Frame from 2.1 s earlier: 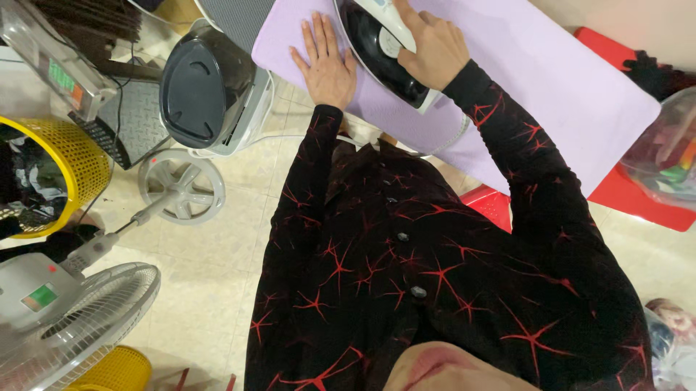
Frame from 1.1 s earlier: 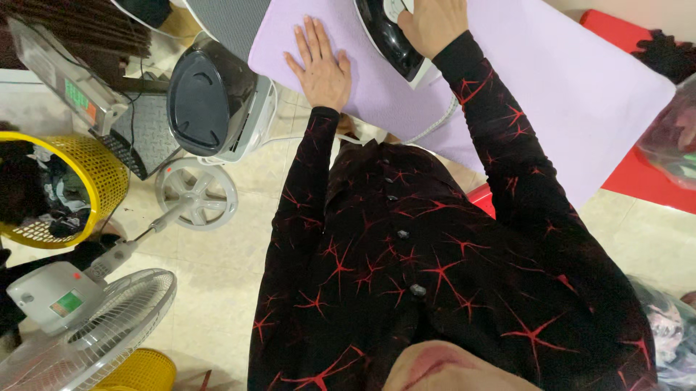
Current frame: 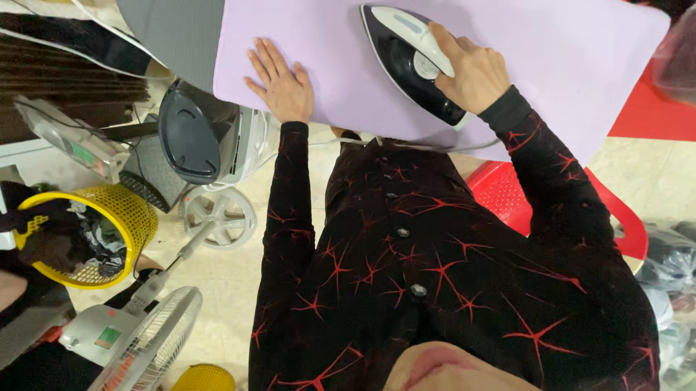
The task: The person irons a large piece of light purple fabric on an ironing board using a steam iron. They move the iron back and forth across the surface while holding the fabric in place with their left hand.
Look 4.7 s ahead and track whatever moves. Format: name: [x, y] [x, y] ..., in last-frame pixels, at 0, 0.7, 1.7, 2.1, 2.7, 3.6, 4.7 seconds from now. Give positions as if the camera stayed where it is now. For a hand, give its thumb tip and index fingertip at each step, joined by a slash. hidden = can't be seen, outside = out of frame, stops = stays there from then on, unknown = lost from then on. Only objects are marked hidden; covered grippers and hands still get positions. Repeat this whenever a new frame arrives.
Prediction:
black and white steam iron: [418, 63] [474, 63] [512, 81] [528, 87] [541, 100] [541, 112] [548, 89]
left hand: [297, 65]/[265, 40] [286, 66]/[254, 42] [433, 63]/[427, 20] unknown
right hand: [446, 74]/[440, 20] [490, 87]/[502, 32] [529, 107]/[552, 57] [544, 115]/[568, 66] [546, 135]/[578, 85] [546, 142]/[583, 98] [551, 112]/[592, 73]

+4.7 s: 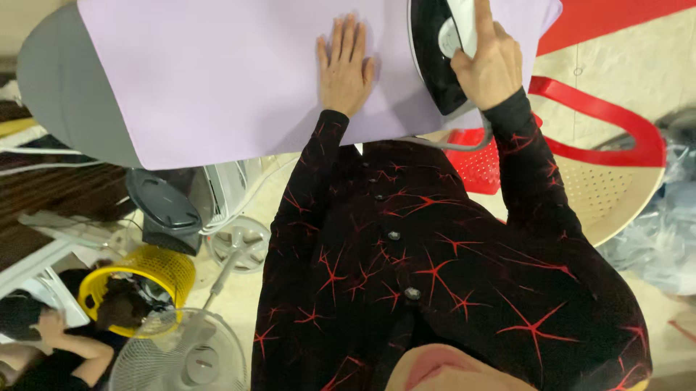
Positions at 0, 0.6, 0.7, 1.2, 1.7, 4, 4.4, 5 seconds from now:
black and white steam iron: [448, 35] [356, 61] [343, 67] [299, 87] [253, 98] [205, 98] [212, 102] [234, 110]
left hand: [371, 57]/[359, 21] [277, 92]/[242, 74] [253, 98]/[215, 84] [236, 102]/[197, 89] [227, 113]/[186, 101] [230, 119]/[168, 113] stops
right hand: [464, 56]/[483, 1] [385, 71]/[367, 19] [375, 77]/[349, 29] [337, 87]/[301, 49] [281, 97]/[250, 71] [217, 90]/[208, 76] [226, 93]/[212, 81] [262, 107]/[224, 84]

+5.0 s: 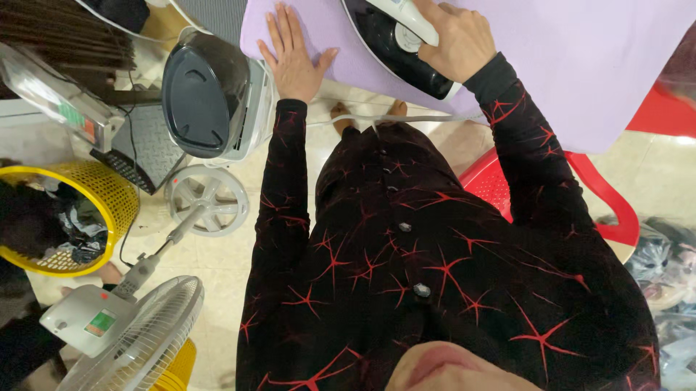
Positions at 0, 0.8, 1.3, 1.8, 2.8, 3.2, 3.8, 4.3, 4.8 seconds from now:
black and white steam iron: [398, 33] [444, 62] [473, 74] [483, 86] [501, 76] [493, 64] [509, 57] [515, 47] [506, 62]
left hand: [339, 49]/[286, 7] [372, 15]/outside [364, 17]/outside [412, 29]/outside [419, 32]/outside [420, 37]/outside [436, 49]/[459, 4] stops
right hand: [427, 44]/outside [468, 83]/[474, 36] [491, 99]/[503, 61] [495, 111]/[507, 85] [482, 109]/[540, 71] [475, 89]/[539, 63] [500, 77]/[545, 56] [510, 59]/[544, 47] [495, 89]/[547, 64]

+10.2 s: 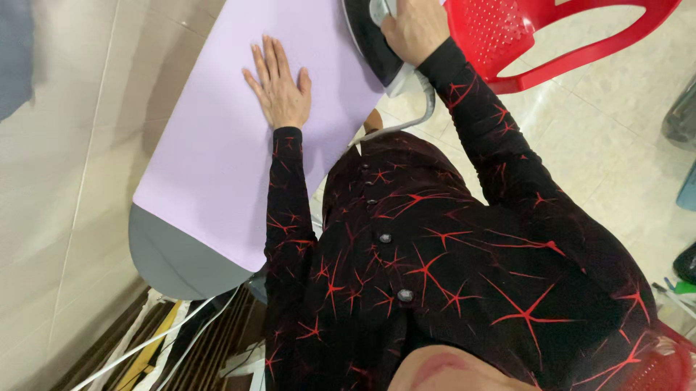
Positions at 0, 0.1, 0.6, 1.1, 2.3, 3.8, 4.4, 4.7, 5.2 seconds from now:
black and white steam iron: [375, 24] [371, 21] [363, 23] [331, 40] [331, 67] [283, 115] [262, 145] [254, 158] [244, 170]
left hand: [303, 68]/[272, 35] [300, 65]/[269, 34] [287, 95]/[254, 74] [283, 118]/[247, 108] [295, 105]/[258, 94] unknown
right hand: [389, 17]/outside [396, 29]/outside [380, 41]/outside [359, 49]/outside [365, 52]/[320, 32] [309, 101]/[266, 89] [287, 133]/[249, 126] [283, 141]/[239, 139] [262, 157]/[230, 154]

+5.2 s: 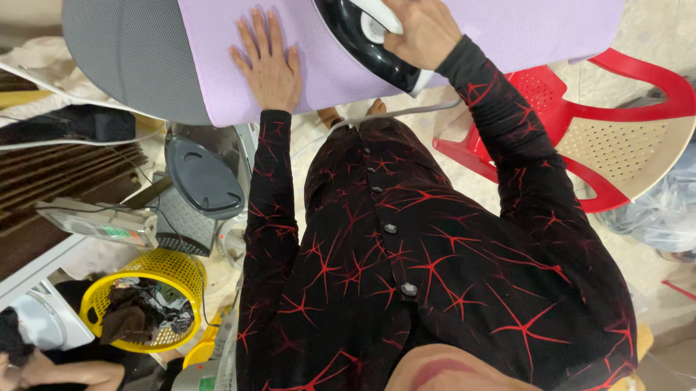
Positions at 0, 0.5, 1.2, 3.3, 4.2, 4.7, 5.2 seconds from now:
black and white steam iron: [368, 28] [352, 31] [381, 61] [489, 40] [415, 21] [372, 16] [353, 18]
left hand: [294, 47]/[270, 13] [288, 50]/[264, 14] [282, 62]/[259, 18] [368, 24]/outside [339, 39]/[309, 2] [318, 44]/[283, 11] [293, 53]/[260, 22]
right hand: [392, 34]/[376, 1] [383, 41]/outside [414, 75]/[372, 39] [521, 23]/[525, 25] [438, 34]/outside [396, 15]/outside [376, 19]/[369, 0]

